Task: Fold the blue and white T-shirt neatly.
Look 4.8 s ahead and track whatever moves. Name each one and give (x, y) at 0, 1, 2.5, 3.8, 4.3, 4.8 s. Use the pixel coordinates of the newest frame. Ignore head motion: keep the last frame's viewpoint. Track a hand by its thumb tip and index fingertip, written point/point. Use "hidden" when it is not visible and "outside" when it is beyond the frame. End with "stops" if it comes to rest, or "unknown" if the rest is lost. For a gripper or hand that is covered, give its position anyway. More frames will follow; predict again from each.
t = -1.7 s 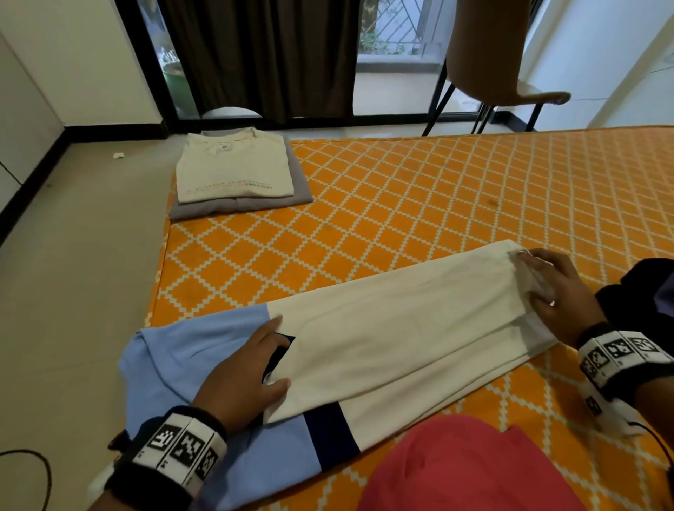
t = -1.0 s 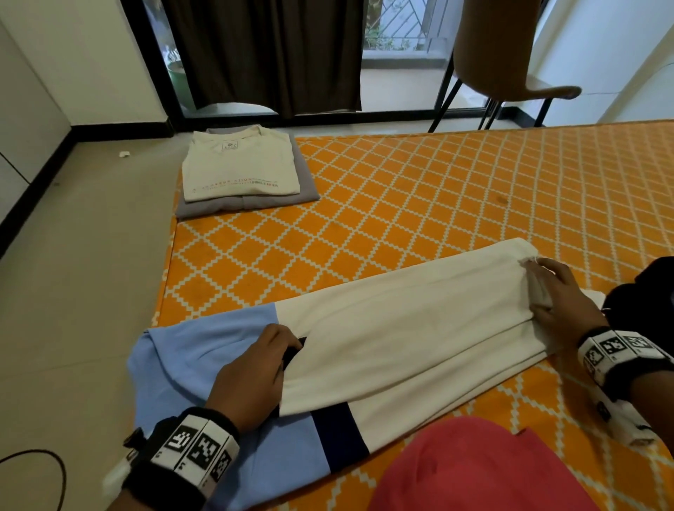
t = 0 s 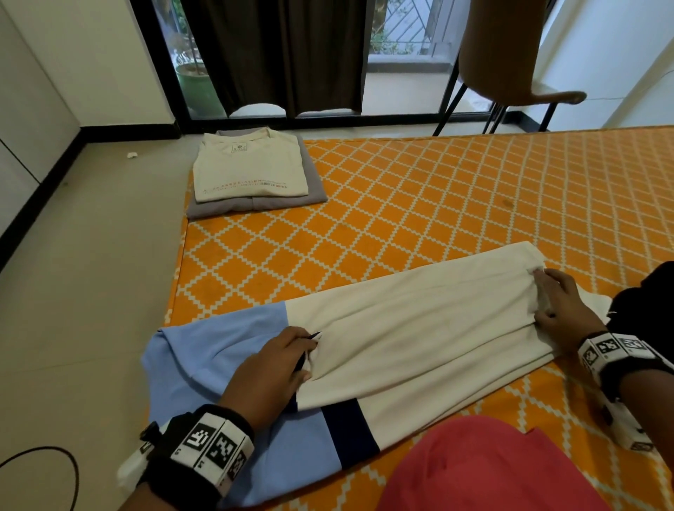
left hand: (310, 366)/(320, 340) (385, 370)/(351, 342) (368, 325)/(319, 299) (362, 336)/(314, 318) (361, 337)/(314, 317) (353, 337)/(309, 295)
right hand: (535, 311)/(536, 271) (400, 371)/(384, 319) (545, 269)/(552, 256) (478, 315)/(462, 275) (511, 291)/(508, 253) (419, 359)/(404, 315)

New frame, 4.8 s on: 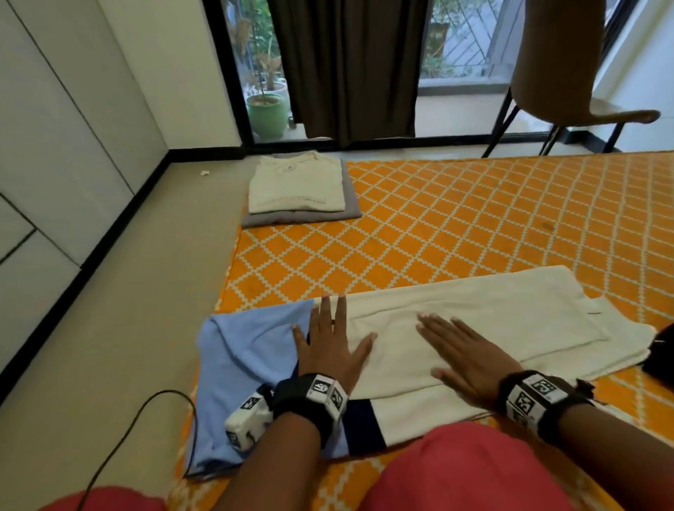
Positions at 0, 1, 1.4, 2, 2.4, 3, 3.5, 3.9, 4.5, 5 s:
blue and white T-shirt: (395, 358) (393, 363) (399, 355) (399, 355) (399, 355) (399, 355) (399, 355) (385, 346) (355, 338) (355, 344)
left hand: (368, 336)/(334, 297) (204, 323)/(205, 324) (361, 393)/(336, 351) (287, 398)/(254, 359) (452, 400)/(405, 325) (453, 391)/(413, 341) (452, 392)/(414, 343) (451, 392)/(414, 343) (454, 392)/(418, 334) (448, 378)/(418, 336)
right hand: (432, 367)/(422, 324) (434, 366)/(421, 325) (433, 365)/(421, 325) (434, 365)/(421, 326) (436, 365)/(425, 325) (506, 345)/(498, 301) (557, 315)/(594, 298) (554, 313)/(566, 302) (445, 319)/(451, 295) (443, 349)/(443, 304)

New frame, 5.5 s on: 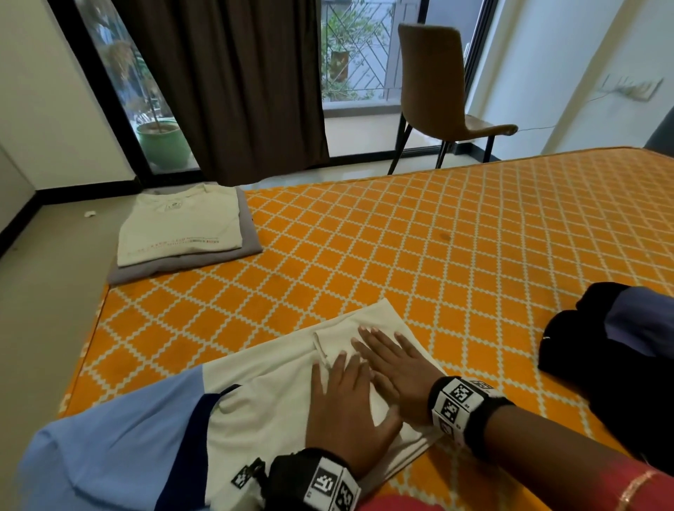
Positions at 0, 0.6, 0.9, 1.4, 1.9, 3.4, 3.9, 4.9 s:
blue and white T-shirt: (253, 416) (253, 416) (253, 416) (253, 416) (253, 416) (237, 453) (166, 466) (156, 483)
left hand: (399, 423)/(364, 393) (410, 449)/(349, 376) (404, 447)/(344, 362) (408, 442)/(349, 390) (405, 453)/(346, 363) (8, 481)/(36, 463) outside/(37, 493) (103, 485)/(74, 440)
right hand: (366, 372)/(353, 338) (360, 369)/(348, 328) (344, 363)/(323, 332) (374, 392)/(356, 338) (387, 435)/(368, 374) (328, 364)/(313, 300) outside (113, 497)/(146, 401)

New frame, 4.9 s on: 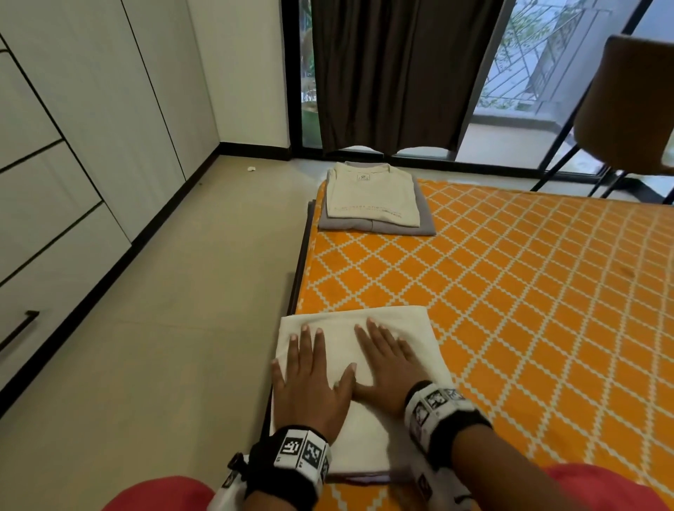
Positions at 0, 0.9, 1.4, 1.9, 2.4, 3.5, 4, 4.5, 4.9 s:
blue and white T-shirt: (358, 385) (358, 385) (358, 373) (390, 366) (357, 347) (353, 351) (348, 352) (361, 355) (365, 350)
left hand: (353, 367)/(320, 330) (391, 482)/(360, 361) (403, 484)/(371, 378) (336, 411)/(345, 373) (321, 378)/(317, 379) (308, 372)/(297, 382) (288, 391)/(289, 395) (346, 428)/(333, 441) (309, 362)/(294, 366)
right hand: (343, 379)/(360, 323) (363, 396)/(381, 335) (422, 373)/(444, 360) (465, 323)/(442, 318) (376, 262)/(367, 245) (434, 359)/(440, 347) (408, 360)/(428, 363) (450, 350)/(463, 319) (413, 379)/(466, 371)

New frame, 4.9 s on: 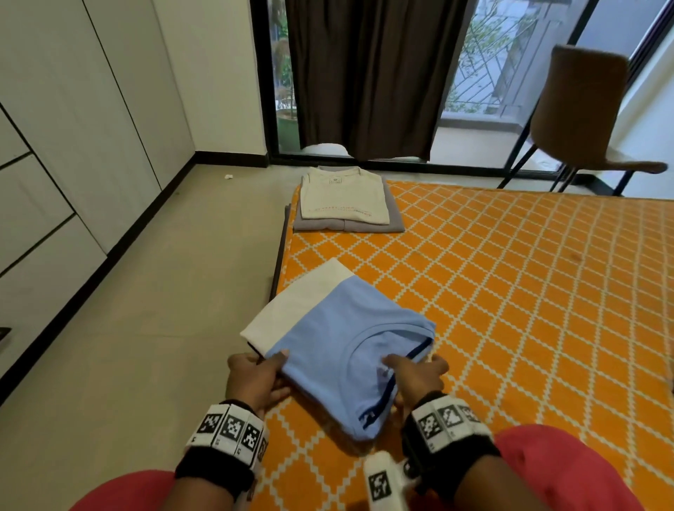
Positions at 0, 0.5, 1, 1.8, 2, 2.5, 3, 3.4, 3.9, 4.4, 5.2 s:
blue and white T-shirt: (339, 339) (342, 336) (350, 320) (356, 345) (347, 343) (345, 364) (345, 364) (341, 364) (343, 366) (350, 389) (347, 380)
left hand: (287, 353)/(272, 359) (275, 344)/(278, 342) (312, 358)/(290, 348) (277, 352)/(276, 326) (267, 368)/(274, 337) (322, 384)/(306, 368) (331, 380)/(291, 335) (318, 361)/(280, 333) (311, 385)/(279, 336) (302, 367)/(279, 347) (286, 330)/(284, 307)
right hand: (384, 362)/(432, 352) (390, 359)/(382, 328) (377, 355)/(419, 344) (391, 357)/(417, 336) (398, 343)/(406, 313) (326, 374)/(335, 366) (356, 352)/(399, 324) (369, 334)/(402, 316) (392, 361)/(416, 314) (405, 334)/(409, 299) (392, 303)/(397, 308)

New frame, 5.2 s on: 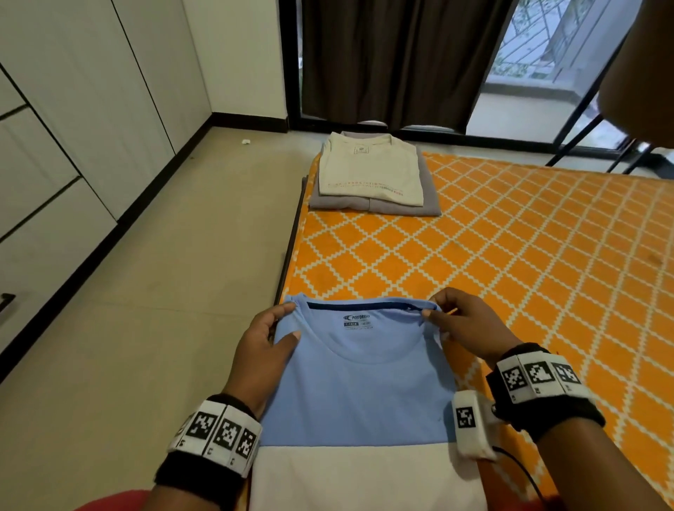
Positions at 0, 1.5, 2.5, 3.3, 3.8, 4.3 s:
left hand: (293, 333)/(291, 304) (412, 427)/(377, 354) (424, 461)/(399, 370) (341, 353)/(305, 303) (358, 355)/(325, 298) (399, 412)/(372, 334)
right hand: (424, 309)/(430, 315) (426, 308)/(430, 309) (413, 339)/(413, 324) (410, 337)/(416, 306) (419, 298)/(417, 283) (406, 314)/(403, 310)

